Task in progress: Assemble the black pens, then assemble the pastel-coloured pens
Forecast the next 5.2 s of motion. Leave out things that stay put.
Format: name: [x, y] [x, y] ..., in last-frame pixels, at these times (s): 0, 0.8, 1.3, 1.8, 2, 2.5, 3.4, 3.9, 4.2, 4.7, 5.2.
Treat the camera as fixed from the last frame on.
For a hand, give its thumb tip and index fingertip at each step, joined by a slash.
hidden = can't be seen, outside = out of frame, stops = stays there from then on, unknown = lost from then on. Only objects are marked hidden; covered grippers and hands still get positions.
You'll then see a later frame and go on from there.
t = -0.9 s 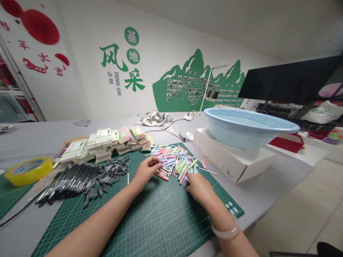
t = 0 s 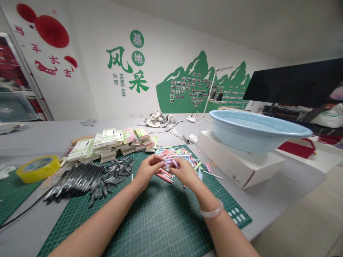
purple pen barrel: [175, 164] [173, 164] [168, 161] [166, 168] [165, 168] [164, 170] stops
white pen refill: [132, 177] [132, 177] [132, 177] [136, 182] [146, 161] [150, 159] [149, 161] [150, 161] [151, 163] [152, 163] [151, 160]
left hand: [165, 163]/[164, 161] [165, 164]/[167, 162] [146, 163]/[147, 162] [138, 178]/[136, 180] [146, 161]/[145, 163] [150, 157]/[149, 157] [150, 158]/[149, 158] [150, 159]/[150, 159] [151, 159]/[150, 160] [154, 163]/[152, 163] [156, 168]/[155, 164]
right hand: [172, 169]/[172, 171] [167, 170]/[167, 170] [160, 165]/[160, 164] [158, 170]/[158, 171] [158, 170]/[158, 171] [156, 172]/[155, 172] [155, 175]/[155, 175] [154, 173]/[153, 174] [155, 174]/[152, 173] [156, 174]/[154, 173] [156, 173]/[155, 173]

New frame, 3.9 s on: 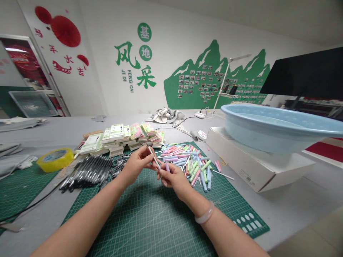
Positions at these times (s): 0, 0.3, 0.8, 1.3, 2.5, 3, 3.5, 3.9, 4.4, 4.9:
left hand: [156, 155]/[155, 156] [156, 156]/[156, 157] [159, 160]/[158, 160] [161, 165]/[161, 161] stops
right hand: [160, 171]/[159, 171] [161, 171]/[158, 170] [162, 171]/[160, 170] [162, 170]/[161, 170] [163, 174]/[161, 172] [162, 173]/[164, 169] [161, 173]/[166, 170] stops

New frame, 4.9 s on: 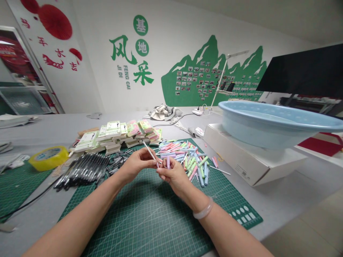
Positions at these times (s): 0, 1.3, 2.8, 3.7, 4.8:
white pen refill: [151, 153] [152, 153] [150, 174] [153, 168] [159, 164]

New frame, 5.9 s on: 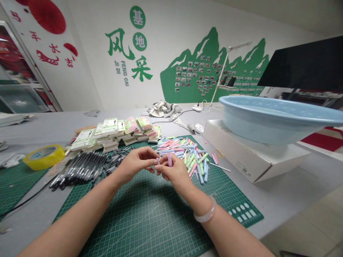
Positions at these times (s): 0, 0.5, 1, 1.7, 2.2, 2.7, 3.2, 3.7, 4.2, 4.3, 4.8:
purple pen barrel: [170, 161] [158, 163] [158, 165] [160, 164] [159, 163] [156, 171] [162, 169] [164, 168] [162, 172] [161, 173] [155, 169]
white pen refill: [158, 161] [153, 152] [148, 157] [151, 156] [154, 156] [152, 152] [136, 160] [139, 161] [152, 156] [157, 158] hidden
left hand: [159, 162]/[159, 160] [152, 151]/[151, 149] [156, 158]/[157, 156] [156, 159]/[162, 158] [153, 155]/[158, 152] [147, 150]/[153, 149] [135, 164]/[133, 164] [134, 165]/[133, 165] [150, 158]/[152, 158] [156, 159]/[159, 157] [155, 158]/[156, 157]
right hand: [155, 166]/[161, 164] [154, 169]/[152, 169] [154, 167]/[152, 169] [158, 164]/[154, 166] [156, 163]/[151, 168] [152, 171]/[146, 175] [166, 155]/[156, 159] [168, 153]/[158, 157] [162, 158]/[155, 163] [161, 159]/[154, 164] [152, 169]/[150, 170]

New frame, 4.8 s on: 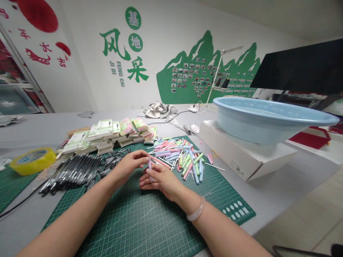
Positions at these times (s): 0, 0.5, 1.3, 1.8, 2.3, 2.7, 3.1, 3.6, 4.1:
purple pen barrel: [150, 170] [154, 163] [157, 160] [158, 160] [159, 163] [164, 162] [163, 163] [163, 164] [165, 167]
left hand: [150, 159]/[151, 159] [151, 165]/[152, 163] [149, 167]/[153, 163] [149, 167]/[152, 163] [153, 163]/[152, 161] [152, 156]/[150, 160] stops
right hand: [147, 170]/[145, 171] [156, 161]/[156, 158] [165, 154]/[165, 156] [166, 153]/[166, 155] [155, 165]/[156, 164] [158, 163]/[159, 164] stops

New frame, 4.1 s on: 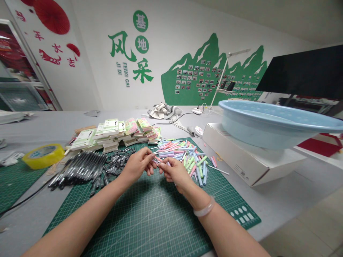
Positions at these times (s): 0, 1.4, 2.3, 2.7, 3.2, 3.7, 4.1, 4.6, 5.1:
purple pen barrel: [169, 168] [164, 164] [168, 167] [173, 174] [171, 175] [167, 160] stops
left hand: [156, 155]/[154, 158] [157, 158]/[156, 160] [160, 160]/[159, 162] [158, 157]/[158, 160] [158, 158]/[157, 156] [156, 156]/[156, 155] [157, 157]/[156, 155] [159, 161]/[160, 159] [159, 159]/[161, 158]
right hand: [161, 164]/[163, 166] [162, 160]/[165, 163] [164, 160]/[167, 164] [163, 160]/[166, 163] [166, 159]/[164, 160] [172, 154]/[172, 156] stops

